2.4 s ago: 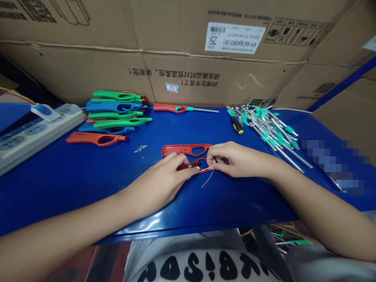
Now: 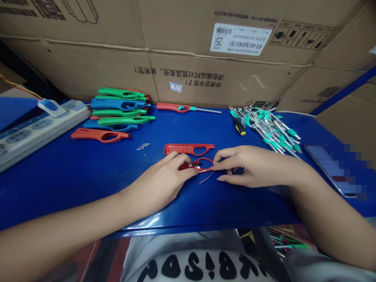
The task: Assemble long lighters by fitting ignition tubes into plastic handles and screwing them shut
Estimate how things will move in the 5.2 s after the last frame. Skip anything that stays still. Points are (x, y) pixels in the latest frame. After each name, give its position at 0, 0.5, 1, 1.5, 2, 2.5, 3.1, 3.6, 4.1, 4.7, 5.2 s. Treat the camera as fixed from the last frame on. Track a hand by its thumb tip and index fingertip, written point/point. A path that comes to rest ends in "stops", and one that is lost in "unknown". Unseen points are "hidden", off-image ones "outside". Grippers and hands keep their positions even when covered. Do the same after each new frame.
metal ignition tube with green collar: hidden hidden (240, 163) (240, 163) (240, 163) (240, 163) (240, 163) (240, 163) hidden hidden (253, 157)
small green trigger: hidden hidden hidden hidden hidden hidden (229, 139) (228, 140) (205, 163) (198, 162) (197, 164)
left hand: (185, 175)/(200, 173) (184, 178)/(197, 172) (185, 178)/(198, 170) (187, 174)/(196, 169) (187, 173)/(197, 171) (190, 175)/(199, 171) (190, 170)/(198, 171) (192, 174)/(193, 176) (192, 174)/(190, 172) (190, 171)/(194, 163) (190, 172)/(192, 165)
right hand: (222, 180)/(210, 177) (221, 181)/(212, 178) (245, 125)/(247, 130) (261, 127)/(260, 127) (250, 125)/(244, 121) (248, 121)/(248, 118) (227, 136)/(226, 138) (230, 144)/(233, 146) (212, 165)/(213, 169) (205, 165)/(205, 167) (206, 167)/(207, 170)

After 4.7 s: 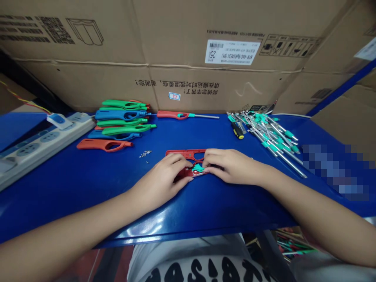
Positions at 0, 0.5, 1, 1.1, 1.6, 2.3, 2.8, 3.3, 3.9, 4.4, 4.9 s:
red lighter handle body with wiring: (187, 172) (186, 173) (186, 173) (186, 172) (189, 175) (194, 172) (197, 171) (196, 172) (192, 173) (192, 175) (196, 174)
clear plastic fuel tank: hidden hidden hidden hidden hidden hidden hidden (203, 140) (185, 162) (187, 165) (186, 168)
left hand: (191, 176)/(194, 168) (191, 177)/(193, 170) (192, 177)/(193, 168) (192, 177)/(194, 168) (191, 180)/(198, 167) (185, 178)/(193, 169) (189, 177)/(197, 170) (196, 164)/(200, 152) (195, 162)/(189, 162) (196, 167)/(193, 165) (195, 169)/(195, 166)
right hand: (205, 170)/(205, 171) (206, 171)/(207, 174) (212, 173)/(204, 174) (211, 174)/(204, 175) (204, 171)/(207, 171) (205, 159)/(210, 159) (244, 130)/(246, 132) (206, 152)/(211, 150) (205, 178)/(201, 172) (202, 166)/(205, 168) (201, 170)/(204, 168)

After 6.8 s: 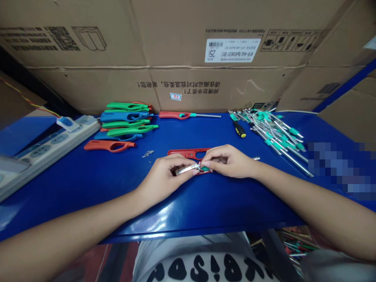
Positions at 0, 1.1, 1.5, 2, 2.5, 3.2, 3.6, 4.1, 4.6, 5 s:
red lighter handle body with wiring: (199, 172) (199, 172) (199, 172) (199, 172) (199, 172) (192, 168) stops
clear plastic fuel tank: (187, 168) (191, 171) (191, 165) (194, 164) (195, 161) (185, 169) (189, 169) stops
left hand: (198, 171)/(200, 168) (200, 172)/(201, 171) (197, 170)/(198, 164) (197, 169)/(198, 165) (197, 167)/(199, 161) (190, 174)/(191, 167) (189, 172)/(194, 171) stops
right hand: (203, 166)/(203, 170) (201, 167)/(204, 172) (202, 160)/(207, 162) (201, 163)/(206, 161) (201, 157)/(206, 161) (206, 146)/(204, 152) (204, 164)/(197, 166) (204, 170)/(196, 170) (205, 169)/(198, 171) (210, 160)/(204, 160)

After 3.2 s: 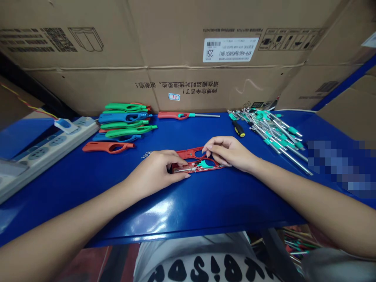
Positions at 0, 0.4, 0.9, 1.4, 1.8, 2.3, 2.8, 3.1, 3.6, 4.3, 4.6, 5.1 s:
red lighter handle body with wiring: (191, 168) (190, 169) (189, 170) (189, 170) (189, 169) (197, 167) (198, 168) (199, 167) (200, 167) (198, 167) (198, 166) (194, 168)
red handle cover half: (189, 154) (189, 154) (189, 154) (189, 154) (189, 154) (189, 154) (189, 154) (189, 154) (189, 154) (189, 154) (189, 154) (195, 148)
left hand: (189, 174)/(191, 167) (189, 172)/(194, 171) (189, 171)/(192, 170) (188, 172)/(193, 171) (187, 173)/(192, 171) (196, 188)/(207, 171) (195, 183)/(206, 172) (196, 182)/(206, 172) (195, 179)/(206, 170) (191, 175)/(204, 170) (191, 174)/(205, 170) (192, 167)/(198, 158)
right hand: (205, 146)/(203, 152) (203, 164)/(197, 166) (204, 170)/(195, 170) (205, 170)/(197, 171) (210, 160)/(203, 160) (216, 166)/(214, 169) (216, 165)/(215, 168) (217, 165)/(214, 168) (217, 166)/(215, 168) (218, 164)/(216, 168) (217, 161)/(214, 164) (213, 152)/(213, 152)

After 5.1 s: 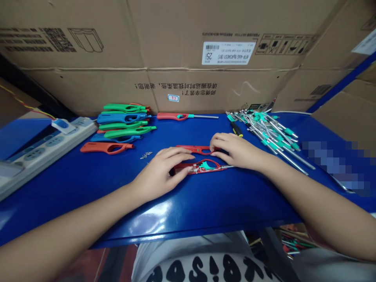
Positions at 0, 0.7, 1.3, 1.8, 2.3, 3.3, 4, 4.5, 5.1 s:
red lighter handle body with wiring: (193, 168) (196, 171) (195, 172) (194, 172) (194, 168) (191, 156) (189, 152) (188, 164) (188, 162)
red handle cover half: (194, 149) (197, 161) (196, 167) (196, 167) (195, 164) (192, 153) (190, 148) (189, 161) (188, 158)
left hand: (191, 168)/(197, 158) (190, 171)/(193, 158) (189, 175)/(191, 166) (189, 175)/(190, 167) (187, 171)/(191, 161) (184, 162)/(185, 156) (184, 157)/(187, 149) (188, 172)/(188, 158) (189, 167)/(188, 156)
right hand: (212, 153)/(212, 153) (209, 167)/(203, 155) (209, 173)/(203, 162) (209, 175)/(202, 161) (208, 171)/(203, 162) (210, 153)/(214, 152) (213, 149)/(214, 147) (208, 165)/(198, 156) (203, 162)/(192, 154)

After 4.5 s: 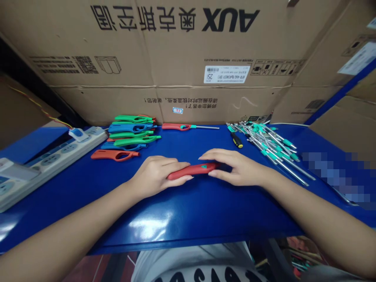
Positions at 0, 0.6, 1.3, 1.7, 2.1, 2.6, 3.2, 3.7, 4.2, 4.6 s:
red lighter handle body with wiring: (190, 172) (190, 169) (191, 166) (190, 176) (182, 164) (187, 174) (186, 177) (191, 179) (197, 175) (199, 179)
red handle cover half: (192, 168) (191, 166) (192, 163) (191, 174) (183, 161) (188, 171) (187, 174) (192, 177) (197, 173) (200, 177)
metal ignition tube with green collar: hidden hidden hidden hidden (216, 153) (210, 167) (208, 171) (210, 174) (226, 164) (237, 166)
left hand: (191, 178)/(191, 166) (192, 174)/(190, 164) (190, 171)/(191, 165) (190, 178)/(193, 172) (184, 167)/(186, 163) (188, 176)/(192, 171) (191, 178)/(188, 185) (190, 182)/(193, 178) (190, 182)/(197, 168) (192, 186)/(200, 172)
right hand: (209, 173)/(200, 164) (205, 170)/(195, 162) (215, 163)/(212, 165) (205, 177)/(206, 174) (226, 154)/(224, 152) (208, 170)/(207, 168) (207, 174)/(205, 171) (207, 177)/(207, 179) (220, 167)/(230, 161) (233, 141)/(237, 132)

